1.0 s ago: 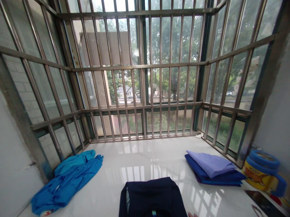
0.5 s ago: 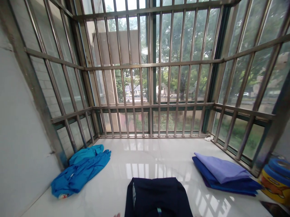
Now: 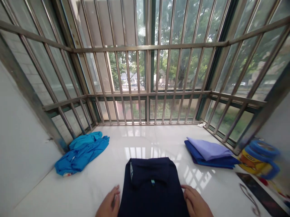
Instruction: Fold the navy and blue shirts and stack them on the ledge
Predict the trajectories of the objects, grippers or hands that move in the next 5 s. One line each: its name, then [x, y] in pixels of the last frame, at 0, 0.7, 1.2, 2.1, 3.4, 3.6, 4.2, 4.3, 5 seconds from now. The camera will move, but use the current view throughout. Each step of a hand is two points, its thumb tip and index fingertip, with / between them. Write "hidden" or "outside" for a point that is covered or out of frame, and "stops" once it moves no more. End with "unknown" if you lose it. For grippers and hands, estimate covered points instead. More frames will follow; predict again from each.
navy shirt: [152, 189] [154, 199] [155, 187] [156, 189] [165, 176] [164, 172] [158, 181] [157, 181] [157, 184]
left hand: [117, 197]/[119, 191] [133, 166]/[131, 161] [130, 156]/[131, 155] [127, 206]/[130, 191] [158, 208]/[162, 195] [154, 196]/[156, 184] outside/[156, 207] outside/[164, 210] outside
right hand: [188, 198]/[183, 199] [165, 167]/[164, 160] [172, 154]/[168, 152] [184, 194]/[172, 183] [174, 206]/[168, 190] [169, 194]/[164, 183] outside/[166, 216] outside/[164, 216] outside/[163, 198]

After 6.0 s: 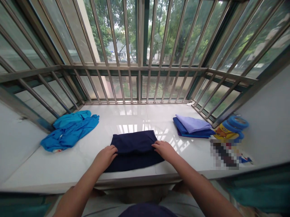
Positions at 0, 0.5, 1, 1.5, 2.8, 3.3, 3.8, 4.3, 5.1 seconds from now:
navy shirt: [135, 151] [134, 150] [132, 151] [132, 151] [144, 156] [175, 119] [185, 118] [194, 118] [194, 118]
blue T-shirt with white logos: [69, 136] [69, 136] [69, 136] [69, 136] [69, 136] [69, 136] [69, 136] [69, 136] [117, 138]
left hand: [115, 154]/[118, 153] [107, 166]/[113, 164] [100, 183]/[106, 175] [110, 179]/[113, 173] [122, 179]/[125, 168] [124, 173]/[124, 159] [124, 172]/[124, 160] [109, 155]/[110, 149] [144, 167]/[140, 151]
right hand: [155, 149]/[152, 146] [159, 159]/[153, 156] [161, 165]/[154, 162] [157, 156]/[159, 158] [141, 173]/[135, 168] [182, 112]/[181, 113] unknown

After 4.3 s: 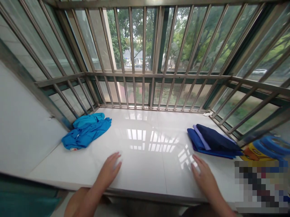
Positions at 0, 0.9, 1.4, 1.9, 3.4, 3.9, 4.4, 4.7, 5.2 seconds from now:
blue T-shirt with white logos: [86, 135] [128, 145] [143, 153] [140, 162] outside [119, 195] [147, 183] [153, 166] [151, 165]
left hand: [119, 162]/[120, 155] [153, 181]/[150, 161] [130, 147]/[125, 150] [106, 168]/[103, 167] unknown
right hand: [194, 164]/[193, 155] [178, 176]/[175, 167] [153, 173]/[149, 162] [151, 186]/[154, 191] [150, 191]/[141, 187] [224, 197]/[215, 183] [198, 137]/[197, 138] [169, 133]/[169, 128] [178, 155]/[181, 147]

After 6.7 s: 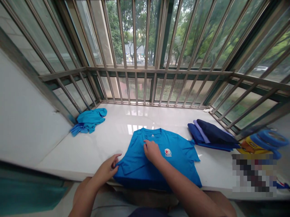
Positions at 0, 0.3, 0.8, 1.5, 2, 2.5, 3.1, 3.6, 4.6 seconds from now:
blue T-shirt with white logos: [158, 160] [158, 159] [158, 158] [154, 160] [150, 159] [148, 159] [147, 158] [146, 158] [149, 158]
left hand: [118, 166]/[122, 156] [119, 165]/[123, 157] [118, 161]/[122, 162] [134, 144]/[133, 136] [144, 139]/[144, 135] [167, 140]/[166, 134] [172, 136]/[175, 132] [175, 136]/[176, 135] [125, 133]/[124, 135]
right hand: [145, 145]/[143, 141] [135, 136]/[136, 135] [130, 132]/[130, 129] [192, 153]/[195, 156] [173, 157]/[169, 155] [183, 164]/[184, 162] [193, 166]/[189, 163] [188, 164]/[188, 162] [177, 136]/[176, 136]

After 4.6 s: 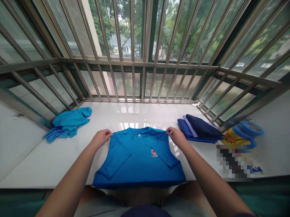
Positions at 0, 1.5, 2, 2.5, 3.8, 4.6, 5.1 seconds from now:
left hand: [113, 134]/[111, 136] [116, 120]/[117, 117] [103, 155]/[109, 149] [120, 143]/[119, 135] [111, 145]/[108, 145] [107, 146]/[107, 144] [112, 138]/[111, 135]
right hand: [168, 133]/[167, 133] [159, 120]/[161, 117] [170, 159]/[164, 152] [158, 151]/[158, 141] [165, 144]/[166, 144] [171, 142]/[170, 140] [163, 135]/[161, 132]

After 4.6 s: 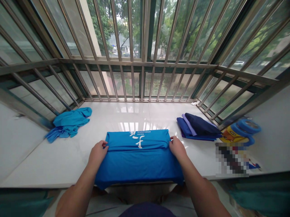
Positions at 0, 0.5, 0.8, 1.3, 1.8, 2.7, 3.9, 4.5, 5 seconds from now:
blue T-shirt with white logos: [139, 157] [139, 157] [140, 154] [141, 161] [140, 161] [141, 155] [147, 158] [144, 136] [146, 158]
left hand: [107, 145]/[107, 143] [112, 137]/[112, 134] [110, 128]/[110, 128] [100, 178]/[107, 171] [104, 169]/[108, 161] [98, 177]/[103, 169] [117, 156]/[119, 141] [111, 146]/[111, 147] [105, 173]/[112, 171]
right hand: [170, 141]/[169, 138] [163, 134]/[161, 131] [164, 125]/[161, 124] [177, 158]/[171, 158] [177, 160]/[170, 154] [181, 168]/[172, 161] [175, 148]/[171, 135] [179, 137]/[174, 135] [186, 156]/[183, 149]

